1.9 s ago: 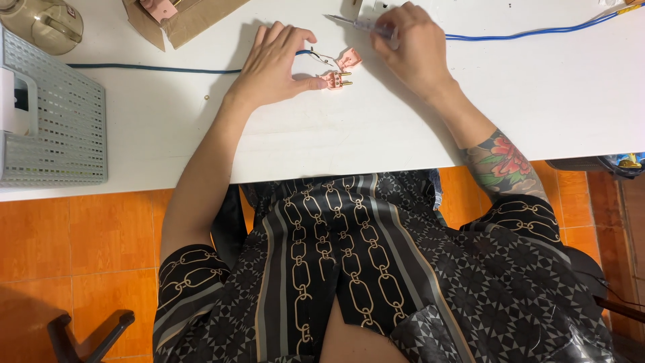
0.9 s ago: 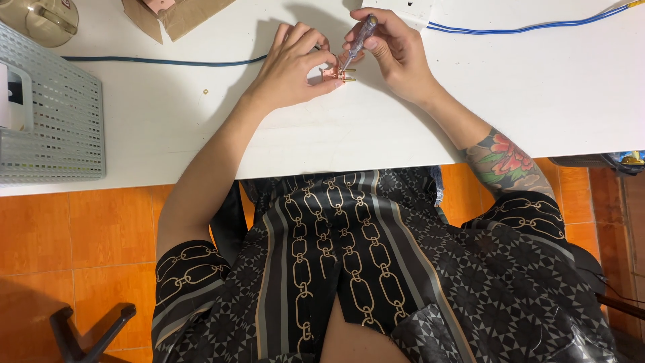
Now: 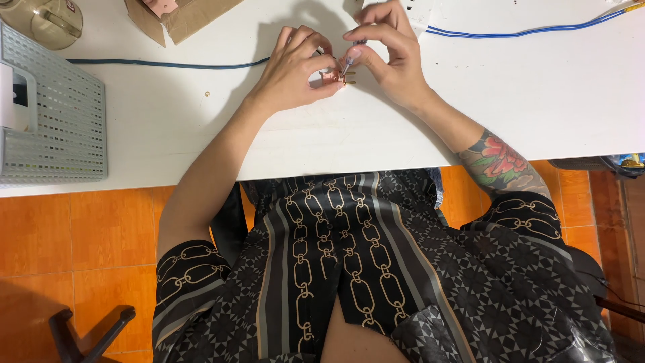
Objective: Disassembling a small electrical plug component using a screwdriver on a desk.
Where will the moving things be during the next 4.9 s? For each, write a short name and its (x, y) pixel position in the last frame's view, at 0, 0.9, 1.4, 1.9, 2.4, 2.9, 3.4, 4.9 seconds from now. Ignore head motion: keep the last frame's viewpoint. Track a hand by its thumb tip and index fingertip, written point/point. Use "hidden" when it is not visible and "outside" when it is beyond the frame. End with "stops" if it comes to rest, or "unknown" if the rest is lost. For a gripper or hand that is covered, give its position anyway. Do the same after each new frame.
clear-handled tester screwdriver: (353, 53) (354, 46) (361, 38) (372, 16) (362, 30) (355, 30) stops
brass plug pin: (349, 73) (349, 74) (349, 73) (348, 73) (348, 73) (346, 75) (341, 67) (348, 51)
left hand: (342, 81)/(333, 75) (343, 82)/(329, 77) (345, 80)/(335, 66) (342, 50)/(335, 38) (320, 48)/(312, 46) (327, 71)/(302, 68) (330, 69)/(318, 65) (323, 50)/(308, 63)
right hand: (350, 48)/(347, 39) (359, 49)/(346, 23) (371, 26)/(367, 13) (388, 7)/(390, 16) (383, 41)/(370, 28) (347, 80)/(348, 69) (346, 70)/(347, 62) (344, 55)/(344, 52)

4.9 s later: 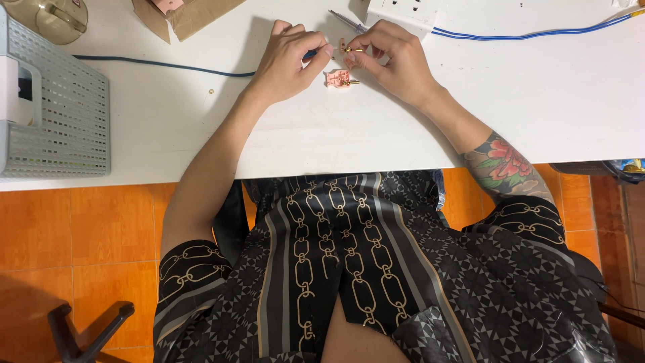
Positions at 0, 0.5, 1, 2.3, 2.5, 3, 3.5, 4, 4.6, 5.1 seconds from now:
clear-handled tester screwdriver: (360, 28) (360, 28) (360, 28) (366, 33) (368, 31) (374, 29) (367, 44) (357, 47) stops
brass plug pin: (354, 49) (351, 55) (345, 71) (352, 74) stops
left hand: (329, 48)/(313, 61) (332, 54)/(317, 66) (337, 76)/(327, 70) (328, 84)/(337, 78) (328, 83)/(335, 78) (328, 83)/(337, 76) (328, 81)/(334, 77) (328, 83)/(333, 75) (325, 83)/(330, 70) (328, 83)/(336, 72)
right hand: (350, 53)/(350, 51) (350, 57)/(347, 54) (346, 73)/(347, 71) (382, 42)/(382, 32) (387, 44)/(394, 45) (394, 19)/(389, 6) (380, 38)/(367, 17) (352, 47)/(354, 29) (352, 47)/(351, 29) (365, 39)/(348, 22)

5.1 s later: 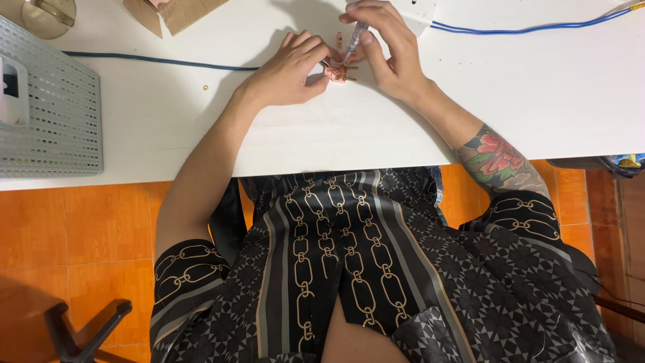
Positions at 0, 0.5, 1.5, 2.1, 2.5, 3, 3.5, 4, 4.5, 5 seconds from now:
clear-handled tester screwdriver: (355, 39) (353, 45) (352, 41) (353, 44) (353, 42) (356, 42) (356, 42) (355, 42) (360, 41) (389, 11)
right hand: (366, 31)/(348, 13) (354, 38)/(349, 21) (354, 34)/(355, 15) (350, 38)/(351, 24) (358, 36)/(348, 16) (363, 36)/(349, 12) (353, 40)/(350, 20) (355, 36)/(354, 13) (360, 37)/(364, 14) (388, 10)/(402, 13)

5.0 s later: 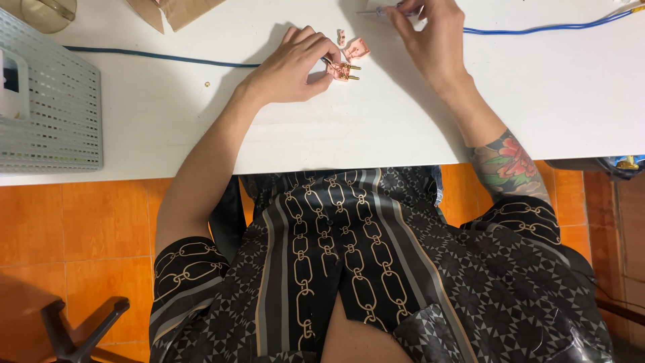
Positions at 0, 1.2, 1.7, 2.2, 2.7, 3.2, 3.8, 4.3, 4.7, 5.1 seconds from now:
clear-handled tester screwdriver: (391, 11) (366, 28) stops
brass plug pin: (352, 78) (352, 74) (348, 63) (346, 56) (349, 62) (345, 68) (344, 72) stops
left hand: (327, 74)/(332, 66) (335, 73)/(332, 70) (335, 69)/(337, 62) (337, 52)/(339, 70) (332, 64)/(335, 62) (334, 69)/(331, 68) (332, 75)/(337, 61) (330, 73)/(337, 68) (340, 74)/(337, 68) (336, 75)/(339, 69)
right hand: (390, 10)/(404, 13) (356, 77)/(360, 70) (354, 64)/(357, 62) (349, 60)/(351, 56) (352, 70)/(352, 61) (346, 78)/(351, 72) (347, 76)/(350, 72) (352, 76)/(347, 75) stops

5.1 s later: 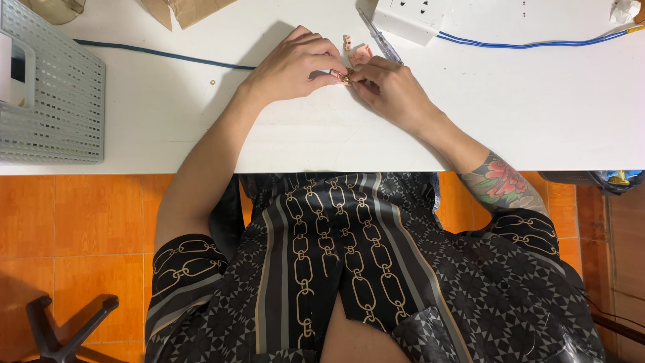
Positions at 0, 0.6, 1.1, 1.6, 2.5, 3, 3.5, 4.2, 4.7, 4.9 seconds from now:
clear-handled tester screwdriver: (379, 37) (379, 37) (379, 37) (379, 37) (379, 37) (393, 30) (384, 9) (356, 47) stops
right hand: (353, 83)/(352, 82) (355, 84)/(353, 82) (351, 84)/(351, 82) (350, 85)/(351, 86) (354, 81)/(353, 80) (401, 44)/(402, 45) (398, 9)/(383, 18) (368, 42)/(355, 27) (350, 55)/(351, 29) (356, 50)/(354, 30)

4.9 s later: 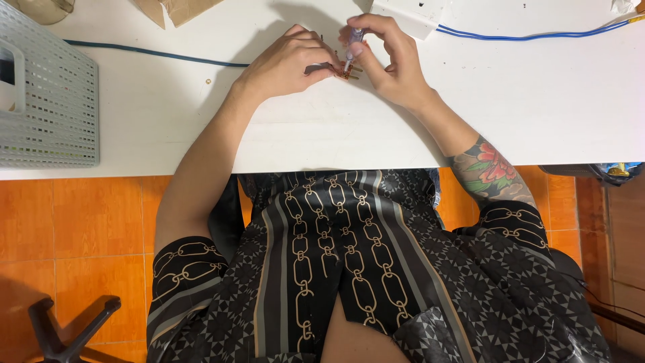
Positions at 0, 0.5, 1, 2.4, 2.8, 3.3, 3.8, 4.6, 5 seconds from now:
clear-handled tester screwdriver: (353, 47) (354, 51) (351, 52) (353, 55) (355, 57) (357, 57) (363, 41) (375, 75) (376, 73)
right hand: (355, 45)/(353, 25) (355, 44)/(349, 30) (352, 49)/(348, 30) (349, 61)/(349, 39) (354, 55)/(348, 40) (347, 59)/(348, 41) (366, 41)/(366, 19) (353, 80)/(363, 72) (356, 81)/(361, 75)

